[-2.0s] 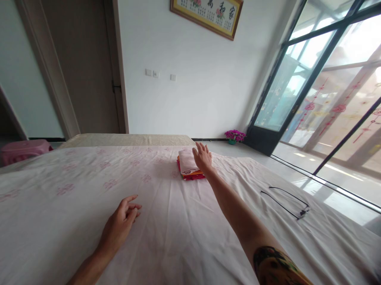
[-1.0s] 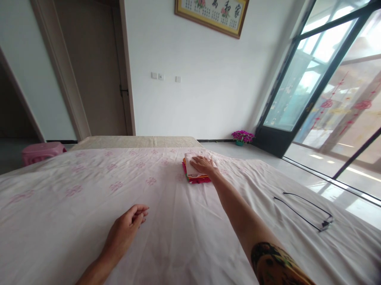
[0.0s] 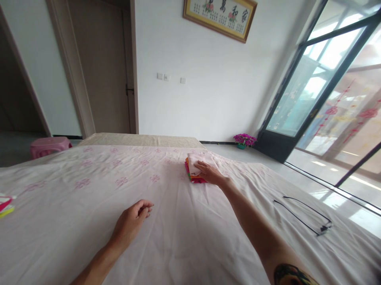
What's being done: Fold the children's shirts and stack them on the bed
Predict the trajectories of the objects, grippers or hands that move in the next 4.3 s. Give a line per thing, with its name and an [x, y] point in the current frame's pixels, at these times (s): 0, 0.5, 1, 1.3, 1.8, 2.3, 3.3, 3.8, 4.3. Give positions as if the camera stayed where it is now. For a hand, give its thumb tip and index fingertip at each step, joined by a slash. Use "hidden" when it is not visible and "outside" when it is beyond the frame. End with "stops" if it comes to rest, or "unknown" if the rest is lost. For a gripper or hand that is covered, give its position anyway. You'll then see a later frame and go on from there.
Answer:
right hand: [201, 174]/[193, 165] [202, 171]/[195, 164] [209, 172]/[203, 161] [212, 172]/[204, 164] [204, 176]/[196, 163] [203, 175]/[195, 164] unknown

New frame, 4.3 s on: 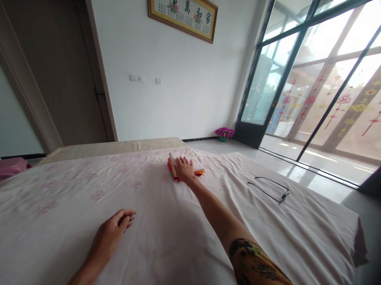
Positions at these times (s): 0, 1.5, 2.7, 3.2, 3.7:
right hand: [174, 165]/[176, 159] [203, 170]/[203, 169] unknown

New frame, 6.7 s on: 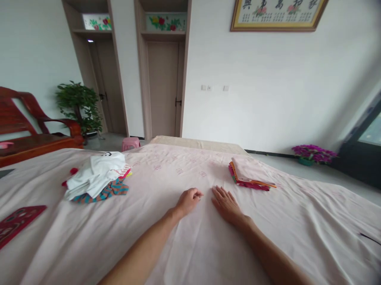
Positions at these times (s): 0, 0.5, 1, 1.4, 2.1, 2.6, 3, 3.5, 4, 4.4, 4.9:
white T-shirt with red and black CHINA print: [98, 173] [105, 167] [118, 167] [183, 200] [186, 197] [205, 215] [208, 211] [199, 154] [189, 175] [189, 175] [184, 185]
left hand: [197, 198]/[202, 196] [107, 171]/[110, 165] [153, 155]/[152, 154] [173, 188]/[175, 188] [168, 191]/[168, 193] [184, 183]/[183, 186] [189, 182]/[186, 182] [164, 139]/[161, 139] [154, 174]/[156, 173] [161, 187]/[164, 187] [135, 202]/[138, 204]
right hand: [213, 200]/[213, 190] [214, 198]/[214, 190] [216, 198]/[214, 190] [221, 194]/[216, 193] [226, 186]/[224, 189] [234, 192]/[233, 192] [248, 176]/[246, 179] [249, 134]/[249, 137] [235, 192]/[228, 192] [237, 195]/[228, 192] [243, 206]/[238, 212]

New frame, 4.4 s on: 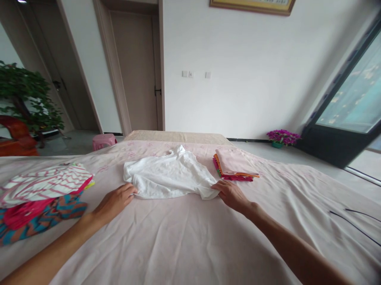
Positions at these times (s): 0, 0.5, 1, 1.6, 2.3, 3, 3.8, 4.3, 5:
white T-shirt with red and black CHINA print: [168, 175] [160, 191] [159, 200] [159, 200] [159, 200] [159, 200] [159, 200] [159, 200] [153, 208]
left hand: [132, 196]/[137, 195] [89, 227]/[95, 228] unknown
right hand: [222, 192]/[212, 189] [229, 208]/[223, 215] [211, 184]/[211, 179] [208, 177]/[206, 174] [189, 167]/[192, 162] [199, 188]/[202, 179] [227, 214]/[227, 198] [233, 223]/[224, 209] [232, 236]/[223, 234]

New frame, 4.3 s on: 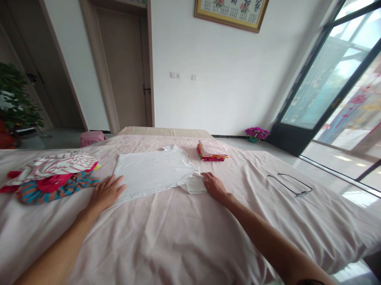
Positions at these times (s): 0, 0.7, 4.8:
white T-shirt with red and black CHINA print: [155, 171] [155, 171] [155, 160]
left hand: [123, 186]/[121, 177] [179, 191]/[190, 183] [123, 169]/[117, 167]
right hand: [206, 181]/[201, 175] [204, 185]/[200, 186] [179, 152]/[180, 154]

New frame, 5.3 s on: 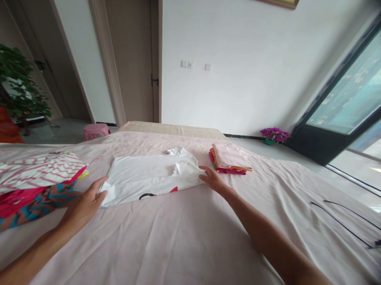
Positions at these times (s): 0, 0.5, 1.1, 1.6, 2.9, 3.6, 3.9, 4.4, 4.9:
white T-shirt with red and black CHINA print: [154, 177] [152, 186] [152, 186] [152, 186] [152, 186] [148, 184] [149, 183] [150, 191] [150, 194]
left hand: [105, 190]/[104, 179] [95, 204]/[105, 189] [186, 194]/[189, 186] [183, 195]/[180, 180] [135, 192]/[137, 179] [120, 163]/[117, 158] [120, 163]/[119, 163] [110, 186]/[114, 185] [107, 194]/[110, 194]
right hand: [201, 176]/[199, 167] [212, 183]/[209, 176] [197, 171]/[196, 166] [193, 171]/[189, 166] [181, 183]/[180, 172] [186, 156]/[187, 153] [186, 153]/[186, 154] [198, 181]/[192, 174] [207, 185]/[202, 184]

